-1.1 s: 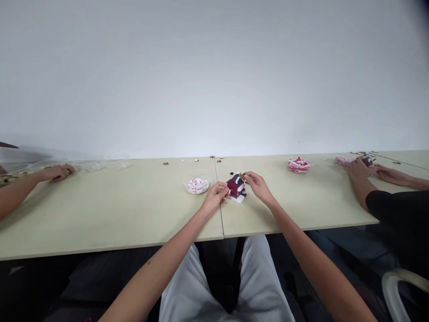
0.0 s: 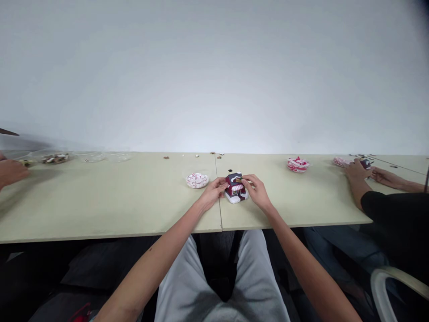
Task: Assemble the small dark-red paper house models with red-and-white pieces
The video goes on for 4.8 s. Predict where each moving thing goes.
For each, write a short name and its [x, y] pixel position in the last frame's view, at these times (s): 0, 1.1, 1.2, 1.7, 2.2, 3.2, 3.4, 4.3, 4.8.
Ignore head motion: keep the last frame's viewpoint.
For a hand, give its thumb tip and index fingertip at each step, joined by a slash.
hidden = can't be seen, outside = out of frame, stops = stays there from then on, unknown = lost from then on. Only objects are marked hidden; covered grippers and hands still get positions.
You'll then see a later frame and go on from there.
dark-red paper house model: [235, 188] [239, 191] [239, 191] [239, 190] [238, 191] [239, 189] [237, 190] [146, 194] [79, 184]
dark-red paper house model: [364, 165] [364, 165] [364, 165] [364, 165] [364, 165] [364, 165] [364, 165] [364, 165] [306, 173]
left hand: [230, 183]/[230, 181] [235, 187]/[233, 183] [235, 188]/[234, 183] [235, 187]/[233, 184] [236, 188]/[233, 184] [236, 191]/[234, 176] [236, 196]/[237, 177] [150, 193]/[146, 180] [110, 164]/[99, 159]
right hand: [244, 180]/[240, 179] [246, 183]/[242, 180] [248, 184]/[242, 180] [238, 192]/[242, 179] [243, 185]/[242, 178] [240, 194]/[242, 180] [239, 194]/[237, 180] [271, 169]/[274, 160] unknown

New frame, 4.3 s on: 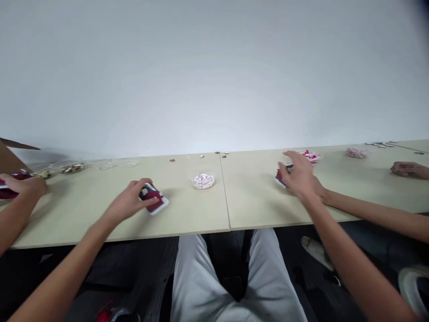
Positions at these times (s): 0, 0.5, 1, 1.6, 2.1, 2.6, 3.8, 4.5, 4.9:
dark-red paper house model: [153, 198] [92, 192] stops
dark-red paper house model: [284, 176] [280, 175] [276, 174] [255, 175] [239, 186] [239, 191] [244, 191] stops
small red-and-white piece: hidden hidden hidden [216, 170] [230, 189] [225, 189] [233, 196] stops
left hand: [158, 197]/[153, 183] [119, 170]/[109, 166] [206, 178]/[209, 175] [217, 170]/[220, 173] [236, 189]/[236, 193] [232, 188]/[233, 193] [234, 196]/[235, 197] [235, 200]/[237, 201] [235, 201]/[237, 201]

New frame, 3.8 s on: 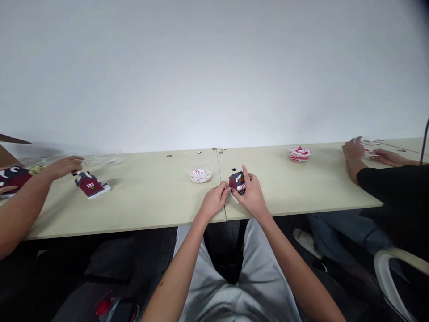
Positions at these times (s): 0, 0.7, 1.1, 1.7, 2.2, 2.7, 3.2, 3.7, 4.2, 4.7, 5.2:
right hand: [234, 189]/[243, 166] [235, 189]/[246, 166] [234, 189]/[248, 167] [242, 188]/[243, 174] [241, 188]/[241, 174] [238, 190]/[238, 175] stops

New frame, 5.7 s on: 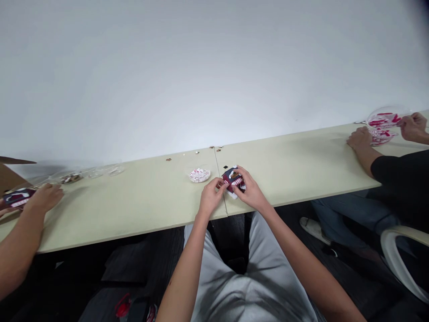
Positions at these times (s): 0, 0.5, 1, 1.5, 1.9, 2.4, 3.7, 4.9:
left hand: [228, 184]/[226, 185] [228, 184]/[226, 188] [228, 184]/[227, 187] [227, 184]/[226, 188] [228, 184]/[226, 187] [228, 185]/[226, 185] [228, 186]/[228, 185] [235, 194]/[226, 170]
right hand: [234, 185]/[233, 171] [235, 185]/[233, 171] [235, 185]/[233, 171] [233, 186]/[233, 170] [233, 186]/[233, 171] [234, 187]/[233, 170] [235, 188]/[233, 170] [243, 183]/[236, 175]

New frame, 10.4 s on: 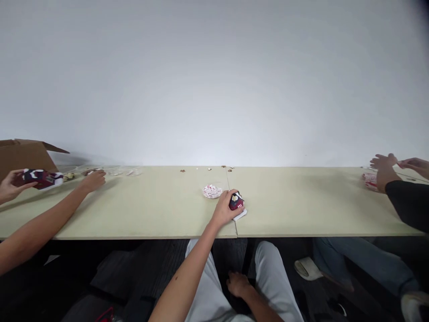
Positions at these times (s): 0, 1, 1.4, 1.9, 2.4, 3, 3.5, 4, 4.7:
dark-red paper house model: [237, 204] [236, 206] [236, 205] [237, 205] [237, 206] [242, 197] [245, 199] [246, 196] [248, 195]
left hand: [243, 209]/[239, 194] [242, 210]/[237, 193] [243, 210]/[237, 194] [243, 210]/[237, 194] [243, 209]/[237, 194] [245, 205]/[246, 189] [250, 204]/[249, 186] [248, 203]/[245, 184] [246, 198]/[242, 191]

